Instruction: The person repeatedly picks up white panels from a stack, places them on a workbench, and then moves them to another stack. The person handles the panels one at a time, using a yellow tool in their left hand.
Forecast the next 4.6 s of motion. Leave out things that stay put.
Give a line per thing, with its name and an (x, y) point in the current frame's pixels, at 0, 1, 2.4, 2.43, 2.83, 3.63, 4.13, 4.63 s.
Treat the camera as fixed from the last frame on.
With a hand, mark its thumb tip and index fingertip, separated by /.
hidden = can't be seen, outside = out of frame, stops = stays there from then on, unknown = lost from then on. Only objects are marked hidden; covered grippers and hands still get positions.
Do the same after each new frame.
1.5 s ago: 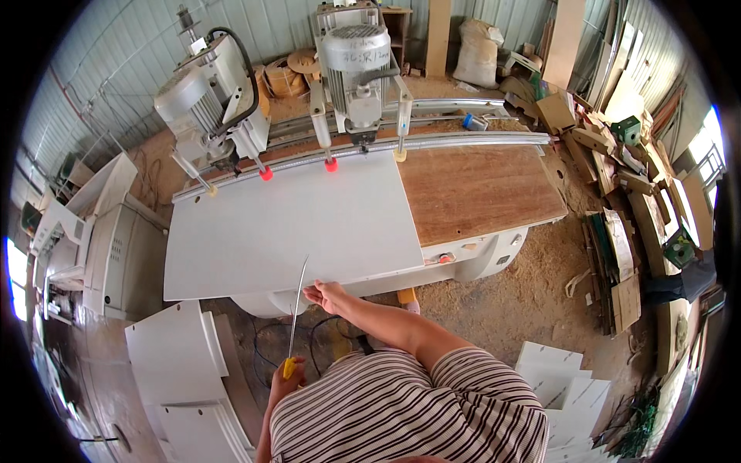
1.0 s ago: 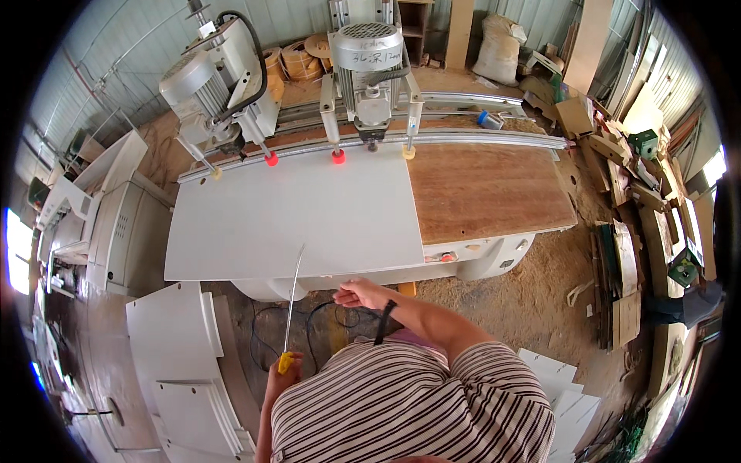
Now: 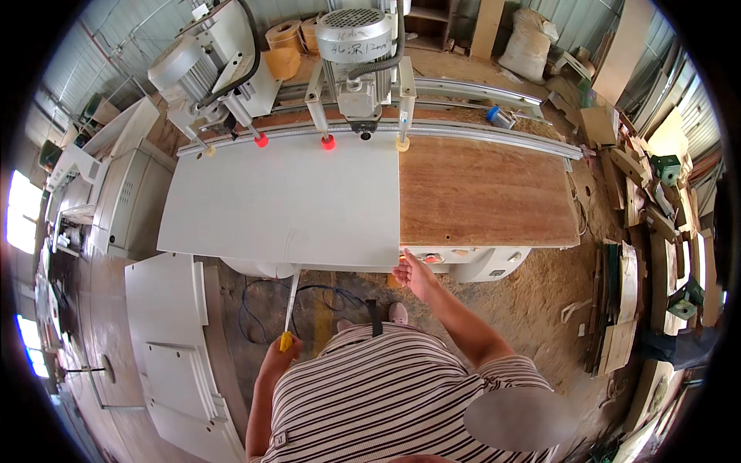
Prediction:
yellow air blow gun with long nozzle: (286, 340) (286, 337) (216, 405) (216, 405) (235, 421) (197, 385) (185, 351) (167, 386)
wide white panel: (281, 204) (243, 253) (186, 340) (186, 341) (197, 374) (159, 323) (150, 303) (136, 337)
left hand: (300, 345)/(299, 346) (293, 331)/(298, 333) (217, 401)/(223, 403) (218, 401)/(224, 404) (232, 417)/(240, 418) (196, 378)/(200, 379) (184, 345)/(188, 348) (161, 378)/(162, 376)
right hand: (408, 251)/(396, 262) (351, 315)/(360, 326) (193, 287)/(203, 289) (188, 292)/(199, 294) (185, 313)/(195, 311) (194, 280)/(207, 276) (184, 255)/(190, 248) (197, 343)/(192, 343)

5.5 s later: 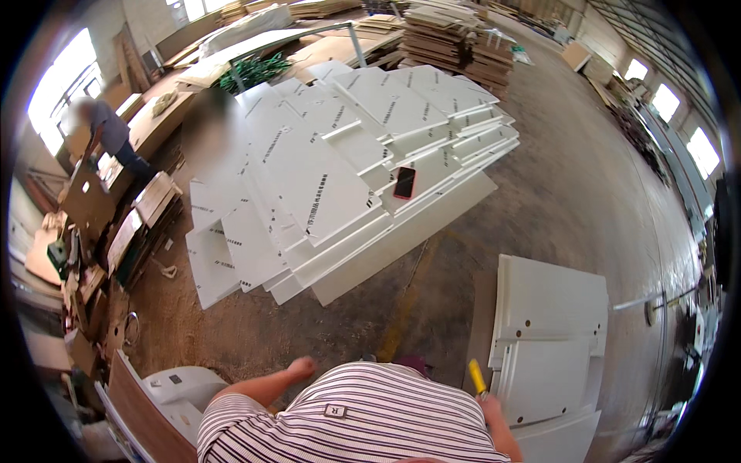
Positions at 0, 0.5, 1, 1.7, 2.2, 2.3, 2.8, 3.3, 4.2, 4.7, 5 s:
yellow air blow gun with long nozzle: (477, 376) hidden hidden (284, 339) (279, 300) (287, 291) (305, 272) (252, 298) outside outside outside
narrow white panel with green sticker: (299, 162) (299, 162) (299, 162) (294, 160) (313, 141) (316, 140) (321, 148) (287, 169) (236, 353) (198, 448) (180, 444)
left hand: (318, 368)/(313, 370) (319, 396)/(322, 399) (336, 408)/(334, 408) (296, 334)/(295, 339) (291, 294)/(292, 297) (296, 285)/(297, 288) (312, 264)/(315, 271) (269, 285)/(255, 288) outside outside outside
right hand: (476, 397)/(482, 402) (480, 352)/(484, 353) (476, 332)/(477, 325) (348, 220)/(341, 203) (354, 229)/(353, 219) (363, 228)/(360, 223) (393, 220)/(388, 228) (320, 258)/(314, 263) (260, 299)/(259, 301) (208, 407)/(210, 411) (187, 411)/(191, 413)

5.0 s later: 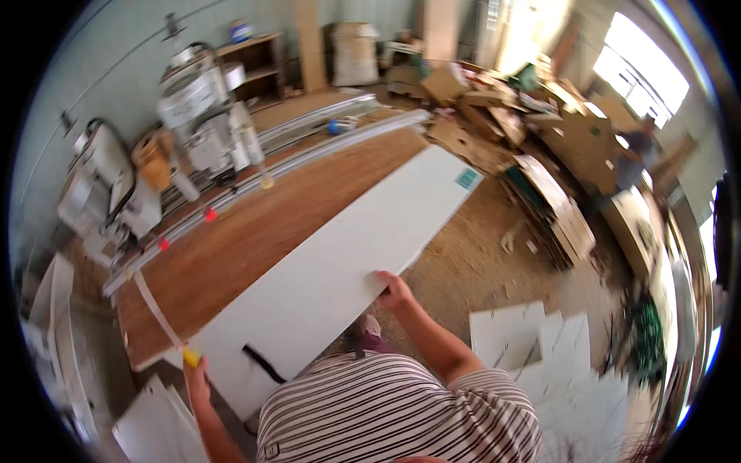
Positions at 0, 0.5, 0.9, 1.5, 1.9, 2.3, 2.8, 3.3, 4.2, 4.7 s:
yellow air blow gun with long nozzle: (191, 357) (256, 339) (256, 289) (276, 369) (260, 382) (266, 387) (279, 403) (263, 392) (258, 363) (247, 378)
narrow white panel with green sticker: (342, 264) (360, 216) (343, 192) (339, 185) (338, 185) (330, 180) (329, 180) (339, 183) stops
left hand: (204, 356)/(193, 342) (261, 338)/(242, 330) (258, 296)/(246, 285) (283, 365)/(271, 365) (267, 375)/(259, 376) (273, 381)/(268, 382) (285, 400)/(279, 397) (268, 391)/(265, 389) (269, 358)/(265, 368) (264, 371)/(269, 380)
right hand: (379, 272)/(374, 270) (375, 256)/(368, 230) (360, 225)/(353, 201) (356, 209)/(351, 189) (329, 221)/(329, 202) (250, 270)/(234, 257) (248, 268)/(236, 263) (323, 226)/(321, 205) (322, 228)/(320, 205) (327, 232)/(323, 213)

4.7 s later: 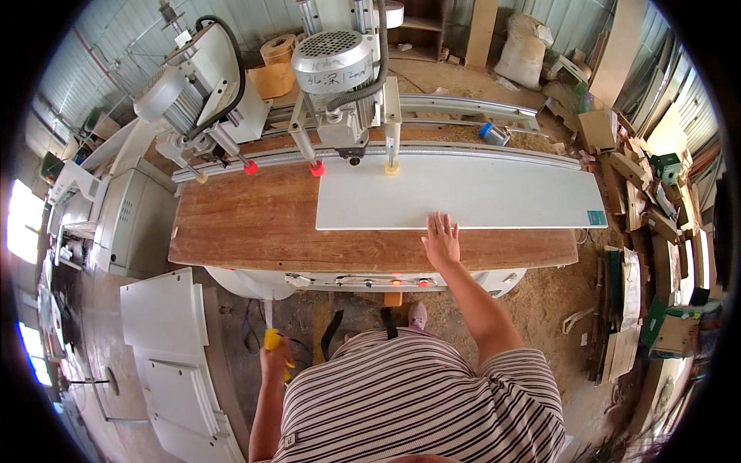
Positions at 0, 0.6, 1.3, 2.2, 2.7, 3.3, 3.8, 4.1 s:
yellow air blow gun with long nozzle: (272, 339) (294, 242) (326, 279) (326, 295) (317, 293) (295, 334) (297, 347) (294, 347)
narrow white panel with green sticker: (465, 193) (466, 193) (481, 215) (473, 227) (472, 228) (424, 223) (370, 201) (359, 197)
left hand: (290, 341)/(290, 350) (309, 243)/(305, 245) (337, 276)/(335, 280) (336, 288)/(337, 293) (329, 289)/(329, 293) (305, 334)/(297, 332) (309, 346)/(301, 346) (304, 348)/(297, 347)
right hand: (425, 237)/(431, 216) (471, 236)/(481, 221) (501, 252)/(508, 240) (440, 211)/(448, 192) (522, 252)/(519, 258) (445, 252)/(443, 253) (353, 229)/(357, 234) (358, 230)/(353, 238)

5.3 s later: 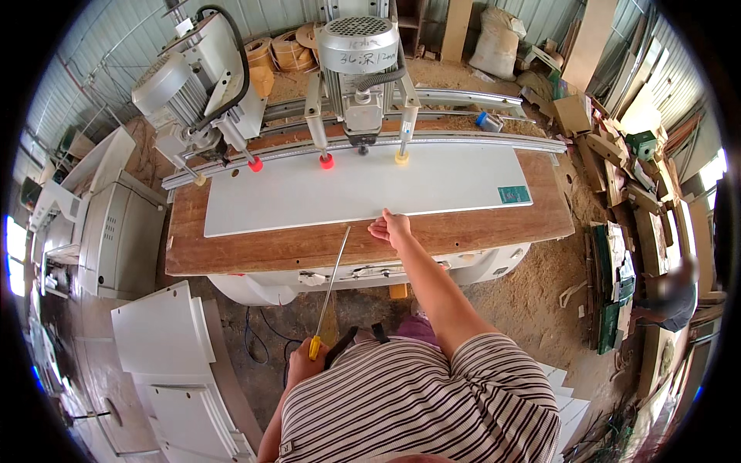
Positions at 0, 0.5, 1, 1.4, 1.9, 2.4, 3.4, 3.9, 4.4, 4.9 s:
yellow air blow gun with long nozzle: (315, 347) (304, 348) (338, 335) (351, 332) (349, 326) (322, 353) (307, 354) (315, 350) (310, 344) (284, 341)
narrow white panel with green sticker: (368, 185) (375, 185) (380, 184) (383, 184) (347, 187) (284, 193) (276, 193) (283, 190) (288, 190) (281, 202)
left hand: (326, 347)/(319, 348) (323, 348)/(322, 352) (352, 339)/(351, 343) (367, 334)/(365, 337) (358, 329)/(356, 329) (331, 358)/(331, 353) (315, 354)/(314, 354) (328, 351)/(328, 358) (325, 344)/(326, 349) (295, 330)/(299, 336)
right hand: (386, 209)/(379, 219) (434, 220)/(430, 225) (498, 212)/(515, 189) (499, 214)/(511, 182) (459, 216)/(475, 188) (381, 220)/(399, 192) (375, 219)/(391, 191) (416, 228)/(426, 209) (415, 208)/(419, 201) (408, 200)/(416, 205)

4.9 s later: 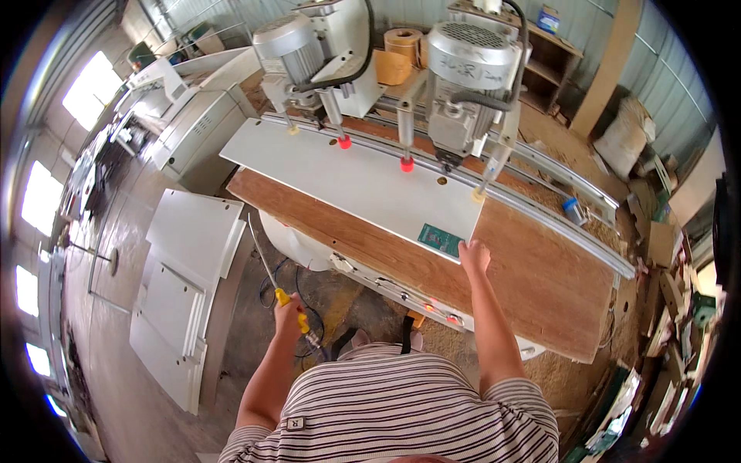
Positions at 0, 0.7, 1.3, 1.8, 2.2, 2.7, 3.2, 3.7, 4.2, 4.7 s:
yellow air blow gun with long nozzle: (282, 297) (366, 293) (281, 351) (244, 375) (227, 367) (209, 325) (190, 280) (213, 282) (228, 284) (276, 284)
narrow white panel with green sticker: (347, 185) (329, 190) (267, 249) (234, 274) (205, 286) (176, 265) (170, 230) (173, 223) (178, 218) hidden
left hand: (297, 295)/(297, 301) (378, 291)/(378, 290) (293, 349)/(297, 347) (248, 370)/(253, 366) (228, 358)/(234, 356) (215, 317)/(219, 319) (194, 274)/(197, 276) (216, 279)/(217, 283) (231, 290)/(231, 292) (278, 295)/(281, 291)
right hand: (459, 242)/(465, 251) (419, 218)/(421, 200) (342, 282)/(354, 281) (274, 264)/(284, 276) (241, 268)/(253, 275) (232, 257)/(244, 262) (214, 222)/(223, 228) (247, 239)/(253, 236) (313, 316)/(321, 319) (339, 370)/(342, 374)

